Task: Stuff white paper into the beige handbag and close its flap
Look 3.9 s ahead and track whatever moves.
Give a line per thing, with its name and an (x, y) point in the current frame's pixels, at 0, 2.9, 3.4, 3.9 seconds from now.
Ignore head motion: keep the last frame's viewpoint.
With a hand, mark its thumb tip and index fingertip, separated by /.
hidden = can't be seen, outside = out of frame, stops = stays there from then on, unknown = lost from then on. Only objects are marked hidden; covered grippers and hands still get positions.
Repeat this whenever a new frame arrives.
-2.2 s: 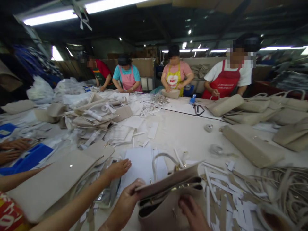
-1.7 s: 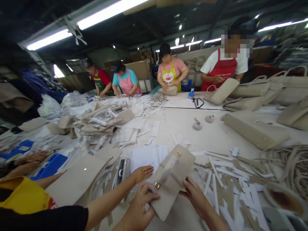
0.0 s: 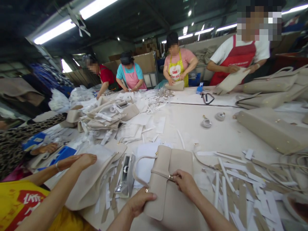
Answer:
beige handbag: (171, 189) (177, 119) stops
beige handbag: (272, 130) hidden (258, 121) (190, 167)

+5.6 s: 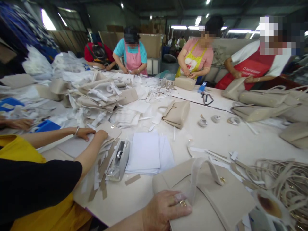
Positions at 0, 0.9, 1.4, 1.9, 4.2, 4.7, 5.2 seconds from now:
beige handbag: (205, 199) (195, 194) (177, 178) (179, 177) (185, 174) (185, 178) (189, 179)
coiled strap wrapped in white paper: (203, 122) (203, 122) (203, 122) (203, 122) (184, 181) hidden hidden
left hand: outside/(192, 211) (173, 200)/(179, 187) (158, 183)/(152, 167) (168, 203)/(173, 199) (171, 180)/(170, 182) (176, 183)/(176, 184) (171, 185)/(174, 187)

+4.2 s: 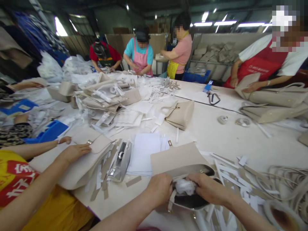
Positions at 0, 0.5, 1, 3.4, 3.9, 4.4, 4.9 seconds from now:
beige handbag: (185, 180) (186, 184) (189, 186) (186, 173) (190, 184) (185, 185) (179, 182)
left hand: (171, 185)/(170, 187) (175, 189)/(176, 190) (170, 191)/(173, 193) (215, 200)/(208, 196) (183, 194)/(177, 190) (161, 169)/(161, 163) (160, 152)/(153, 152)

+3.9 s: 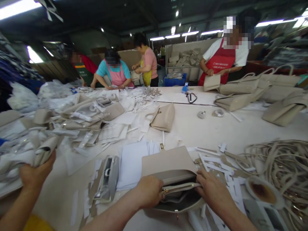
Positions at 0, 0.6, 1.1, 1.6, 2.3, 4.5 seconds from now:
beige handbag: (172, 183) (166, 186) (165, 184) (166, 175) (159, 181) (178, 183)
left hand: (164, 195)/(160, 193) (143, 176)/(144, 169) (145, 160)/(140, 161) (141, 177)/(144, 177) (138, 176)/(145, 166) (163, 200)/(163, 179)
right hand: (200, 185)/(197, 184) (191, 193)/(190, 181) (177, 181)/(178, 168) (171, 162)/(169, 158) (168, 174)/(167, 176) (186, 195)/(183, 197)

